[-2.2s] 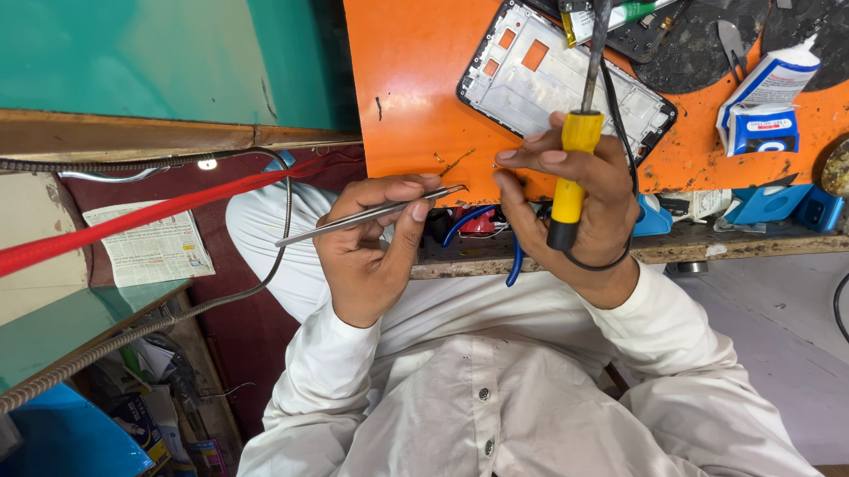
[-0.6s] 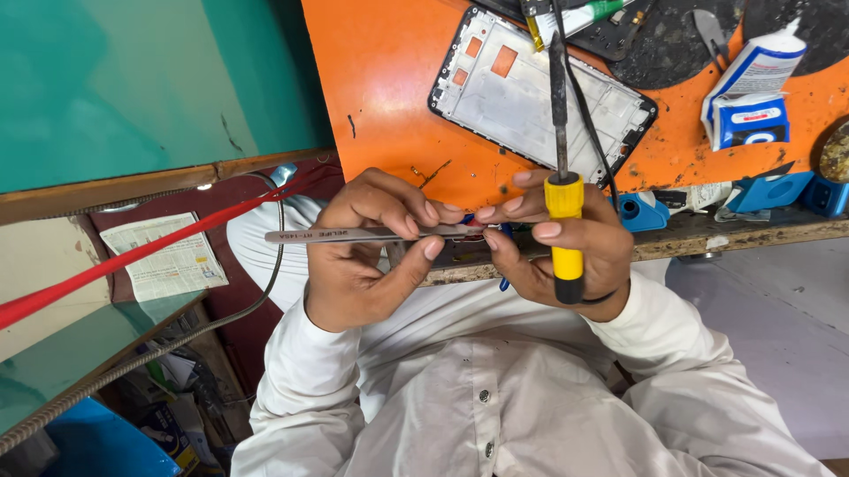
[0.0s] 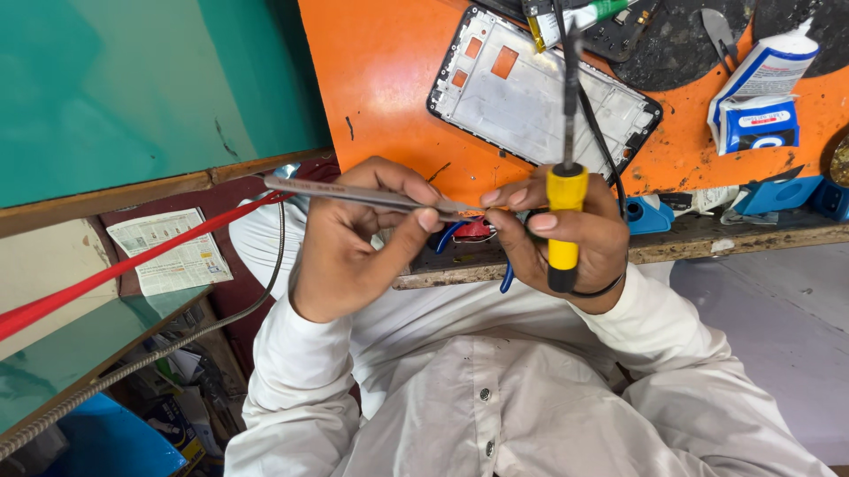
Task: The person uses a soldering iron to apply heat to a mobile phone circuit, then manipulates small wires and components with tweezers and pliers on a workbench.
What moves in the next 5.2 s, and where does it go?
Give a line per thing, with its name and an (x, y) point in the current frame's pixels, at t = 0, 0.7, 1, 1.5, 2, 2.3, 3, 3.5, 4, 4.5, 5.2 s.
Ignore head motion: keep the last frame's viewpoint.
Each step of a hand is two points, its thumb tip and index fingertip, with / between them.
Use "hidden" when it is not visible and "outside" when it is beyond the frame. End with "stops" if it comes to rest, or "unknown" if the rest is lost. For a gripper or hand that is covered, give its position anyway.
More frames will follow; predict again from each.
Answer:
yellow-handled soldering iron: (566, 188) (580, 197) (575, 198) (571, 199) (569, 199) (567, 199) (561, 201) (561, 202) stops
metal tweezers: (367, 197) (363, 156) (366, 151) (365, 155) (359, 159) (361, 158) (365, 158) (359, 161) stops
left hand: (429, 218)/(426, 200) (415, 174)/(415, 154) (417, 171)/(417, 152) (417, 174)/(416, 159) (413, 177)/(411, 162) (413, 175)/(411, 158) (418, 177)/(414, 159) stops
right hand: (495, 220)/(537, 219) (510, 219)/(560, 224) (507, 217)/(554, 225) (507, 218)/(546, 226) (505, 219)/(543, 227) (506, 220)/(543, 228) (504, 218)/(539, 229) (503, 219)/(538, 231) (501, 219)/(536, 230) stops

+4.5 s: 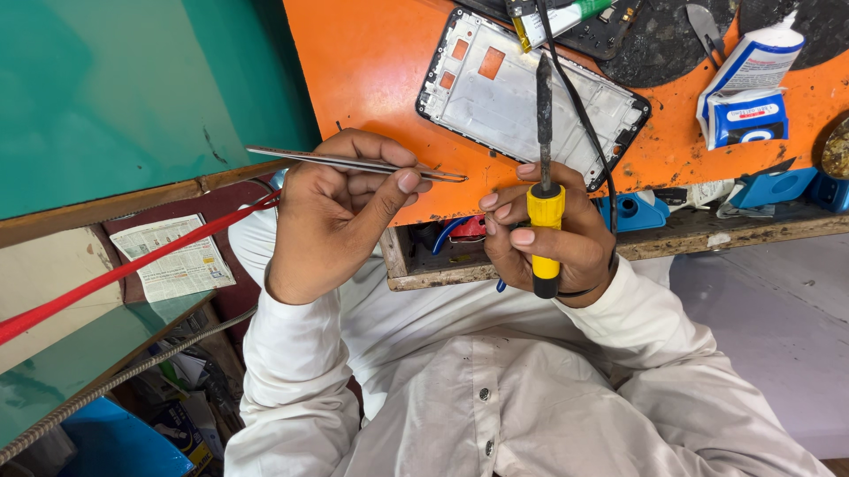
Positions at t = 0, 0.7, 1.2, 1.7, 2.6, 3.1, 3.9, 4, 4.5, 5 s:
yellow-handled soldering iron: (545, 205) (545, 205) (538, 206) (552, 186) (555, 133) (498, 139) (499, 117) (501, 118) (502, 122) (516, 202)
metal tweezers: (356, 164) (355, 170) (352, 175) (322, 257) (358, 275) (415, 248) (429, 226) stops
left hand: (411, 178)/(405, 161) (410, 184)/(405, 167) (407, 185)/(400, 173) (372, 247)/(358, 233) (407, 277)/(405, 263) (418, 240)/(412, 202) (426, 226)/(437, 172) (425, 227)/(436, 171) (423, 222)/(431, 174) (422, 225)/(429, 172)
right hand: (492, 222)/(522, 233) (493, 220)/(522, 231) (488, 219)/(511, 233) (484, 200)/(521, 211) (494, 177)/(516, 167) (488, 184)/(471, 165) (461, 169)/(469, 148) (463, 168)/(471, 149) (466, 172)/(475, 151) (497, 222)/(492, 218)

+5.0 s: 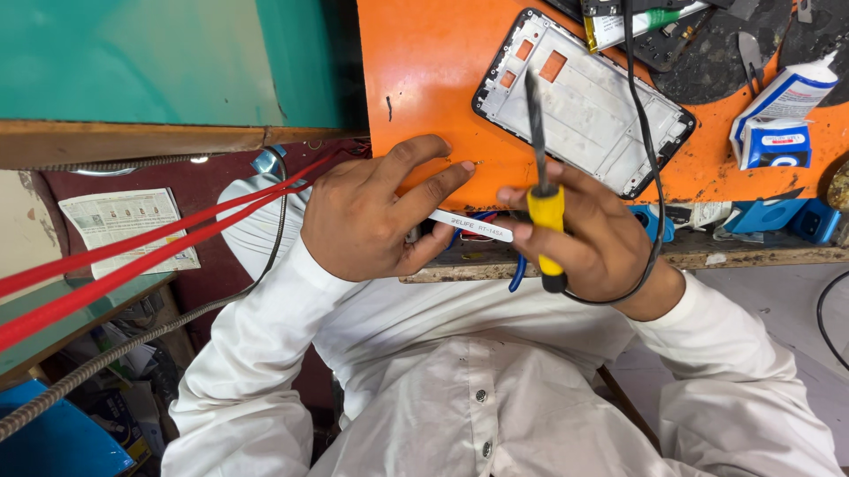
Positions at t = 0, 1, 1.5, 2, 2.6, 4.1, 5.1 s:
yellow-handled soldering iron: (545, 205) (541, 153) (573, 149) (564, 151) (567, 143) (568, 123) (535, 112)
left hand: (444, 220)/(463, 166) (460, 230)/(475, 170) (461, 228)/(476, 168) (460, 228)/(474, 170) (459, 220)/(478, 170) (440, 212)/(462, 165) (431, 216)/(456, 174)
right hand: (519, 224)/(523, 218) (497, 173)/(523, 165) (518, 186)/(545, 169) (506, 186)/(540, 170) (502, 176)/(543, 162) (494, 164)/(525, 146) (479, 166)/(507, 132)

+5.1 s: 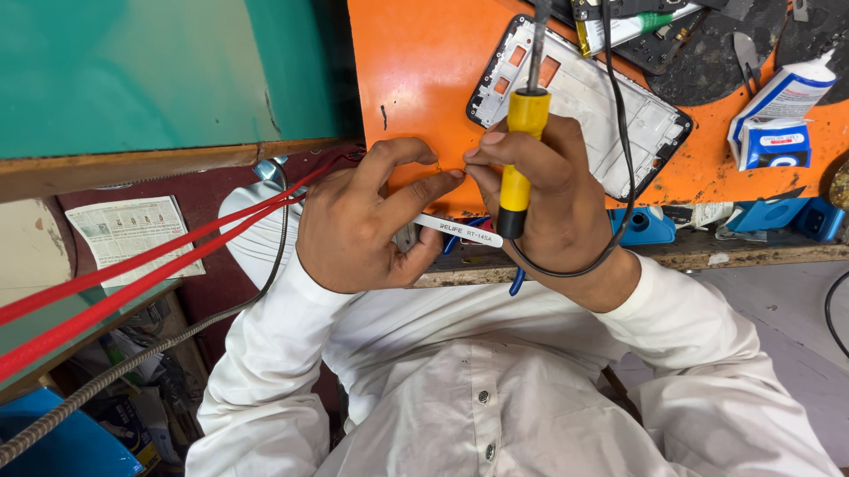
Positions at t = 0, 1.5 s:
yellow-handled soldering iron: (528, 114) (529, 141)
right hand: (474, 168)/(500, 135) (481, 169)/(506, 160)

